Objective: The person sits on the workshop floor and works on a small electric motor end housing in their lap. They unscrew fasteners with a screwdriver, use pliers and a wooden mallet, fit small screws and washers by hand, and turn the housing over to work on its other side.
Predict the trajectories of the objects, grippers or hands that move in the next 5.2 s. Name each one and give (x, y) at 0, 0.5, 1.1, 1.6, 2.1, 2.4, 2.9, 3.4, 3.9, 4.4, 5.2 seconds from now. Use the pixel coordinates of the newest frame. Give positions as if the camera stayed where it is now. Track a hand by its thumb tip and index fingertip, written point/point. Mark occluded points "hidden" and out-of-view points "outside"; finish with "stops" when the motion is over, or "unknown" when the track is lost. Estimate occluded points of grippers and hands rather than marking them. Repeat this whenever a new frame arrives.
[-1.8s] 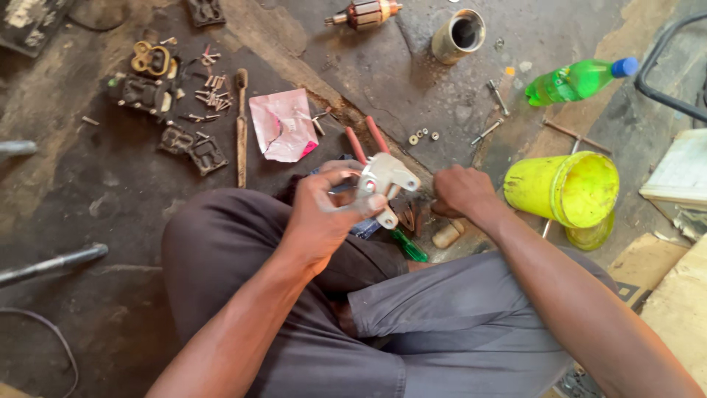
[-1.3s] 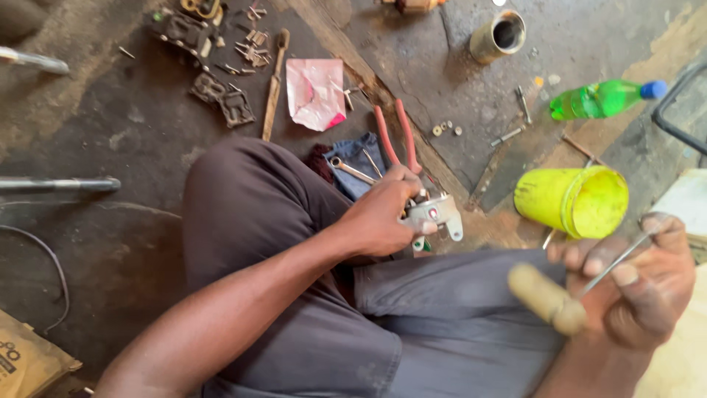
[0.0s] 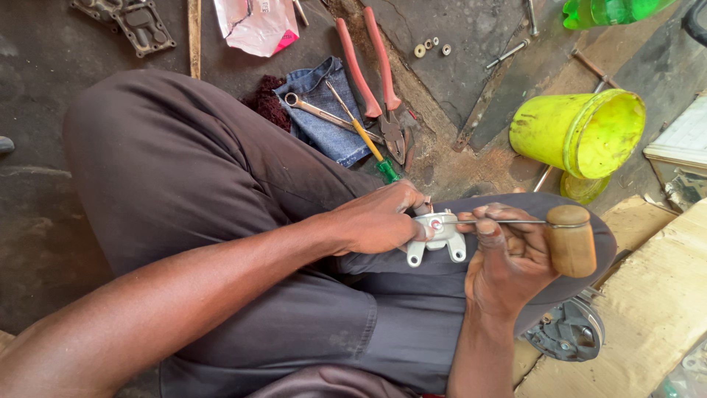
silver motor end housing: (436, 233) (436, 237) (438, 239) (441, 240) (437, 240) (442, 248) (439, 249) (442, 245) (445, 231) (445, 228) (455, 196)
wooden-handled T screwdriver: (556, 230) (543, 234) (548, 251) (563, 253) (537, 259) (580, 264) (550, 310) (560, 315) (566, 333) (538, 336) (451, 97)
left hand: (426, 236)/(420, 236) (430, 227)/(418, 239) (429, 225)/(415, 239) (432, 228)/(414, 239) (435, 227)/(416, 236) (435, 244)/(430, 224) (436, 265)/(441, 246) (427, 265)/(438, 246) (416, 256)/(442, 234) (420, 252)/(441, 232) (419, 227)/(441, 208)
right hand: (484, 219)/(499, 215) (471, 220)/(485, 217) (475, 229)/(488, 227) (487, 231)/(499, 231) (470, 233)/(484, 232) (496, 239)/(511, 240) (486, 258)/(496, 258) (489, 266)/(503, 269) (497, 277)/(516, 282) (489, 268)/(495, 273) (452, 127)/(470, 109)

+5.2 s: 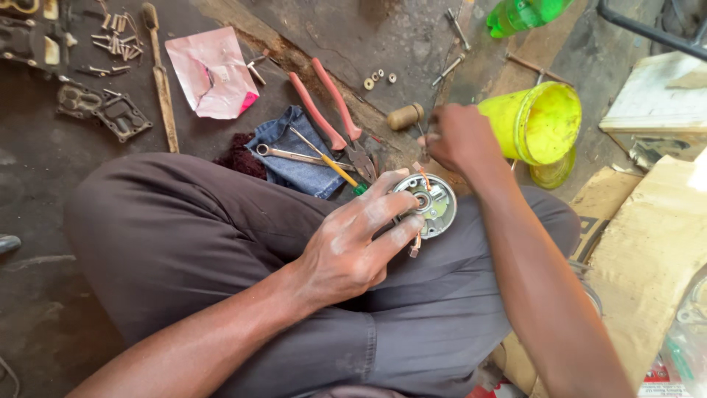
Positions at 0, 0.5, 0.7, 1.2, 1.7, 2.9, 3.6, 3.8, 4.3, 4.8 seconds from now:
silver motor end housing: (425, 206) (400, 187) (392, 190) (379, 177) (374, 178) (304, 127) (304, 107) (303, 107) (302, 102) (300, 93)
small cream washer: (369, 83) (369, 83) (369, 83) (369, 83) (369, 83) (390, 62) (344, 95) (337, 101) (312, 115) hidden
left hand: (401, 240)/(414, 218) (388, 223)/(399, 196) (379, 216)/(391, 193) (375, 205)/(374, 180) (371, 207)/(369, 185) (314, 141)/(292, 120) (319, 123)/(294, 102) (319, 120)/(294, 97) (310, 127)/(298, 100) (308, 129)/(298, 98)
right hand: (418, 141)/(431, 121) (438, 178)/(406, 161) (422, 173)/(391, 167) (401, 170)/(388, 153) (390, 201)/(387, 182) (378, 66)/(378, 45) (354, 108)/(343, 81) (345, 116)/(336, 91) (321, 132)/(320, 113) (324, 129)/(323, 107)

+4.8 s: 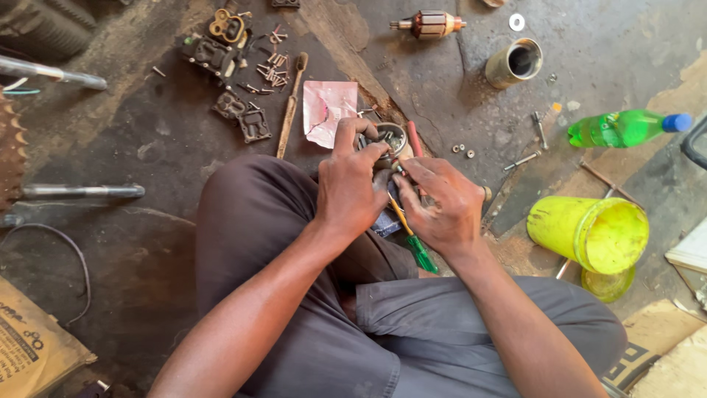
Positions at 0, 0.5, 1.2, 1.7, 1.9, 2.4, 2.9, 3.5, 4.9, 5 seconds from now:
silver motor end housing: (389, 144) (395, 139) (401, 139) (401, 140) (401, 140) (403, 143) (400, 143) (405, 139) (411, 131) (416, 133)
small cream washer: hidden hidden (415, 156) (416, 163) (416, 160) (415, 160) (430, 159) hidden hidden hidden
left hand: (385, 175)/(386, 148) (403, 176)/(398, 144) (410, 175)/(403, 142) (410, 177)/(402, 145) (412, 179)/(402, 144) (410, 179)/(403, 146) (407, 178)/(400, 146) (426, 180)/(406, 146) (417, 174)/(414, 142) (411, 180)/(416, 146)
right hand: (400, 178)/(406, 161) (412, 173)/(420, 158) (415, 164)/(429, 152) (419, 173)/(423, 150) (418, 171)/(424, 150) (415, 169)/(427, 151) (429, 163)/(442, 152) (422, 167)/(436, 156) (433, 171)/(444, 160) (433, 175)/(445, 167)

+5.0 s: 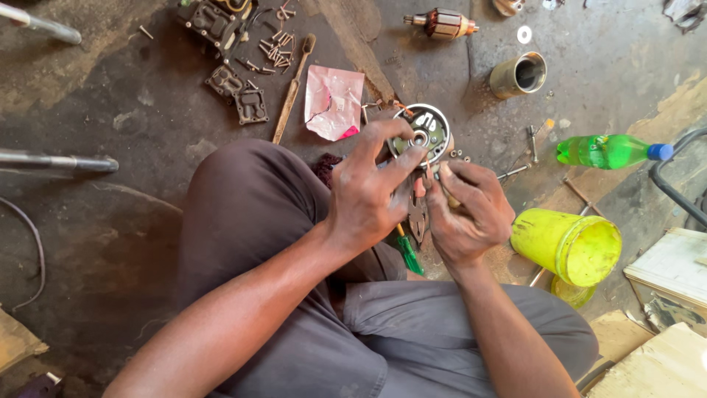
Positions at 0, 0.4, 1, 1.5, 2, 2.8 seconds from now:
silver motor end housing: (421, 134) (428, 147) (436, 151) (439, 159) (428, 156) (395, 124)
small cream washer: hidden hidden hidden hidden (433, 186) (383, 124)
left hand: (410, 181)/(421, 147) (419, 189)/(430, 161) (430, 192)/(434, 162) (423, 192)/(437, 166) (423, 195)/(427, 163) (374, 126)/(384, 113)
right hand: (431, 178)/(444, 171) (435, 188)/(448, 185) (452, 188)/(457, 193) (455, 182)/(459, 194) (432, 194)/(444, 185) (569, 132)/(580, 115)

